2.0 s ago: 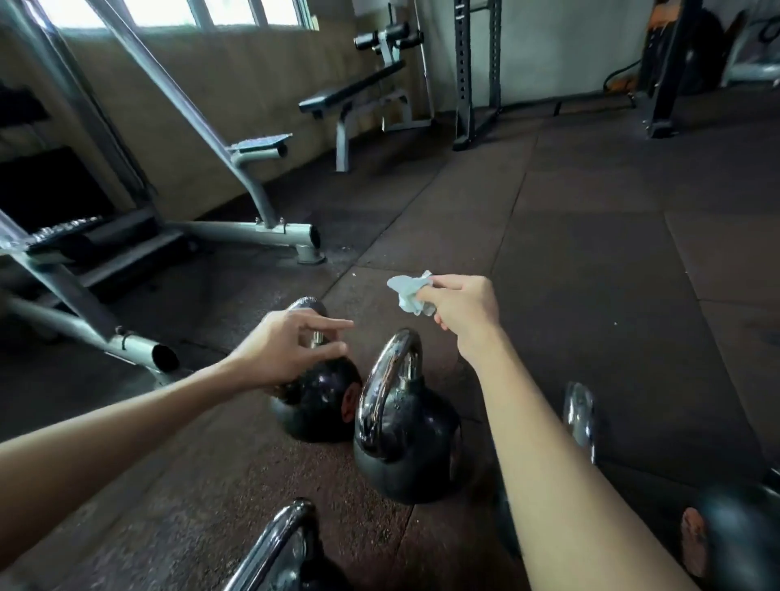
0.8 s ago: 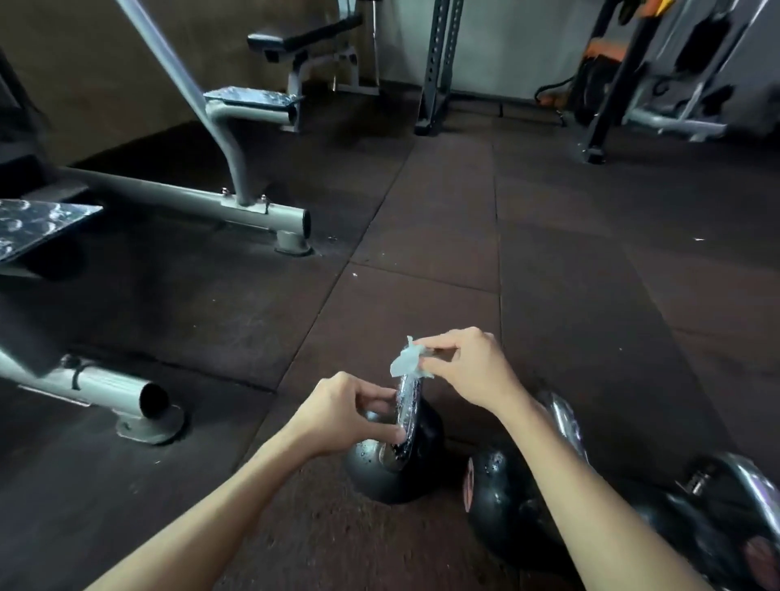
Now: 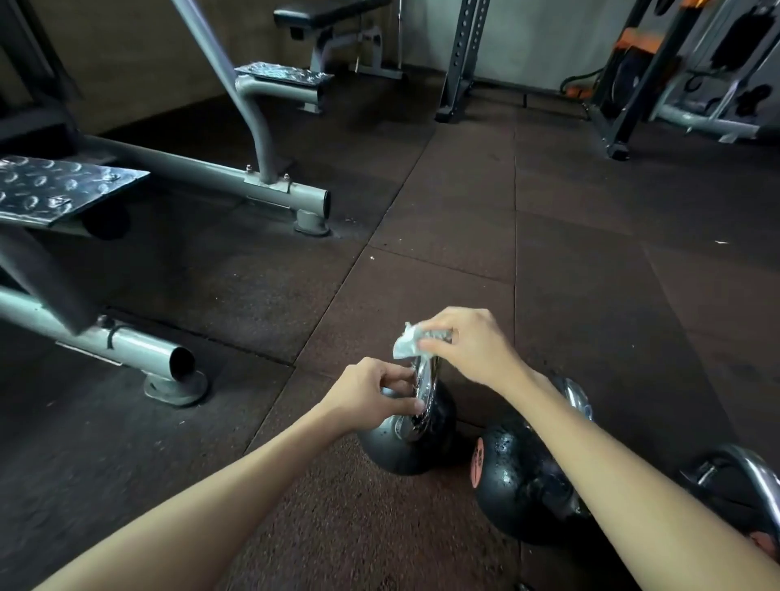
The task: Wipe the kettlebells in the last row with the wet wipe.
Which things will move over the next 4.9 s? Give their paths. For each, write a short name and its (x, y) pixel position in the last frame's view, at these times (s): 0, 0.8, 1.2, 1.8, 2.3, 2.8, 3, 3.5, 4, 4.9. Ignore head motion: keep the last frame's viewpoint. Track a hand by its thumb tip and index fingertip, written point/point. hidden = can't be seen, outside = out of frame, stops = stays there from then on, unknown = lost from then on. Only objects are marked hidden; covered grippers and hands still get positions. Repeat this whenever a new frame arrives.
white wet wipe: (411, 341) (411, 380) (408, 390) (419, 404) (421, 376) (411, 387) (414, 404) (411, 411) (476, 367) (421, 372)
black kettlebell with chrome handle: (411, 418) (406, 418) (407, 419) (407, 416) (408, 404) (407, 402) (408, 397) (409, 397) (409, 417) (415, 432)
left hand: (422, 411)/(420, 381) (431, 358)/(435, 337) (438, 364)/(442, 337) (450, 356)/(447, 331) (452, 327)/(447, 307) (448, 324)/(444, 307) (448, 319)/(443, 302) (445, 330)/(440, 311) (451, 380)/(450, 354) (425, 461)/(438, 409)
right hand: (420, 343)/(413, 335) (424, 389)/(430, 368) (419, 402)/(424, 381) (432, 418)/(435, 395) (433, 384)/(439, 371) (420, 397)/(423, 390) (421, 418)/(422, 403) (408, 413)/(417, 407) (480, 379)/(488, 363) (435, 374)/(426, 362)

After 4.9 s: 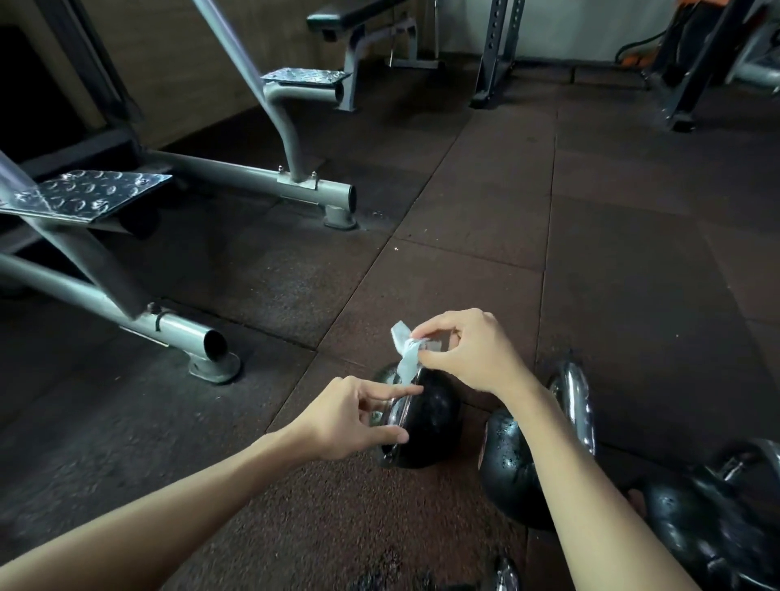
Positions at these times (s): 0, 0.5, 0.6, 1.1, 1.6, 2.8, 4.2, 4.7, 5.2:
white wet wipe: (408, 350) (393, 353) (402, 337) (399, 335) (411, 346) (419, 351) (391, 381) (389, 409) (381, 434)
black kettlebell with chrome handle: (417, 412) (406, 414) (406, 410) (401, 412) (399, 414) (400, 413) (397, 400) (405, 393) (403, 392)
left hand: (409, 433)/(423, 385) (398, 449)/(411, 399) (398, 456)/(410, 403) (390, 465)/(401, 412) (383, 476)/(395, 421) (380, 450)/(393, 395) (382, 405)/(376, 341) (387, 396)/(395, 363) (387, 395)/(397, 367)
right hand: (422, 352)/(413, 340) (399, 357)/(401, 345) (403, 340)/(413, 330) (401, 339)/(405, 329) (415, 351)/(416, 340) (412, 364)/(422, 349) (395, 397)/(395, 372) (389, 419)/(393, 396) (383, 433)/(390, 412)

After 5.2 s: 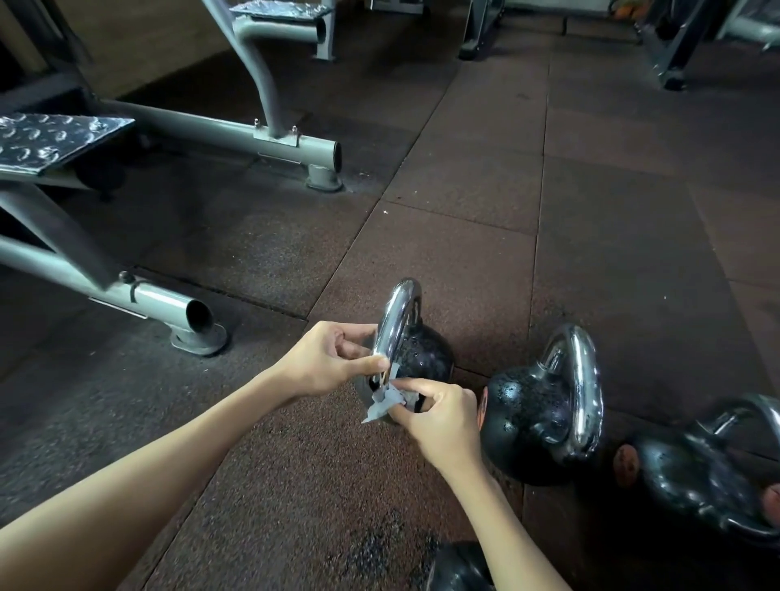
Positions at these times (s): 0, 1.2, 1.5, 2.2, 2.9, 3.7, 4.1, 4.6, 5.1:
white wet wipe: (385, 403) (408, 317) (388, 305) (358, 315) (414, 314) (452, 317) (456, 316) (479, 301) (489, 323)
black kettlebell with chrome handle: (407, 359) (413, 366) (413, 366) (405, 365) (421, 373) (432, 380) (438, 381) stops
left hand: (392, 364)/(402, 335) (410, 323)/(424, 331) (397, 301)/(406, 317) (366, 319)/(365, 313) (419, 321)/(421, 312) (444, 311)/(458, 315) (461, 310)/(457, 302) (478, 305)/(483, 288) (490, 325)/(492, 310)
right hand: (387, 402)/(393, 380) (413, 328)/(417, 310) (393, 306)/(398, 294) (398, 332)/(435, 274) (438, 369)/(480, 306) (451, 387)/(488, 318) (454, 382)/(491, 315) (454, 381)/(496, 316) (468, 373)/(509, 313)

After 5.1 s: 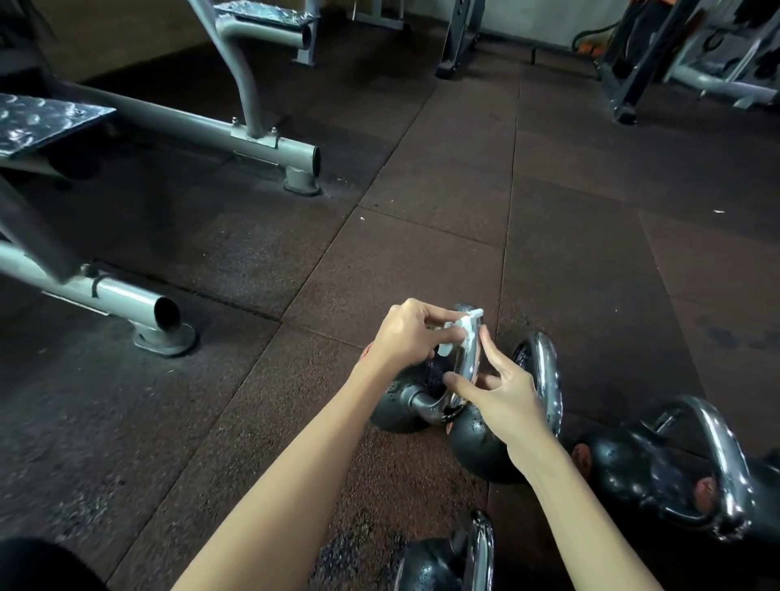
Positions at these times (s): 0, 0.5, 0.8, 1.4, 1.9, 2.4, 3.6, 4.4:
white wet wipe: (462, 328) (452, 359) (441, 385) (422, 394) (442, 334) (450, 327) (454, 345) (447, 375)
left hand: (463, 330)/(465, 316) (452, 363)/(455, 344) (436, 393)/(442, 370) (417, 395)/(421, 378) (445, 338)/(439, 327) (453, 332)/(449, 320) (453, 353)/(454, 339) (443, 387)/(446, 374)
right hand: (443, 373)/(481, 318) (458, 375)/(479, 317) (461, 373)/(476, 311) (463, 375)/(482, 314) (469, 384)/(489, 323) (472, 384)/(491, 325) (467, 376)/(488, 320) (460, 373)/(485, 316)

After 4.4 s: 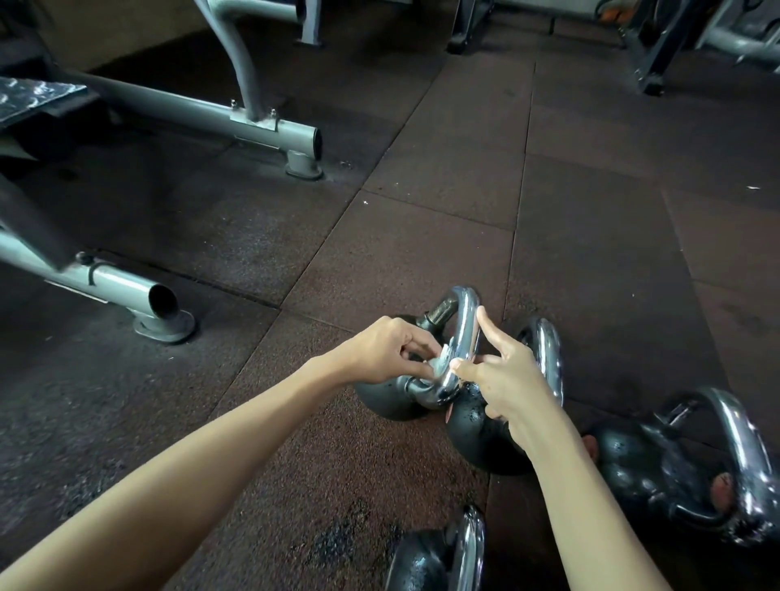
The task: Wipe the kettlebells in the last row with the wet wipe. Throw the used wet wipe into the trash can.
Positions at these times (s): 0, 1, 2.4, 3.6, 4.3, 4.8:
white wet wipe: (440, 363) (418, 374) outside hidden hidden hidden
black kettlebell with chrome handle: (411, 363) (401, 364) outside hidden hidden hidden
left hand: (436, 376)/(440, 362) (412, 369)/(429, 365) unknown
right hand: (454, 361)/(482, 301) (446, 356)/(475, 297) outside unknown

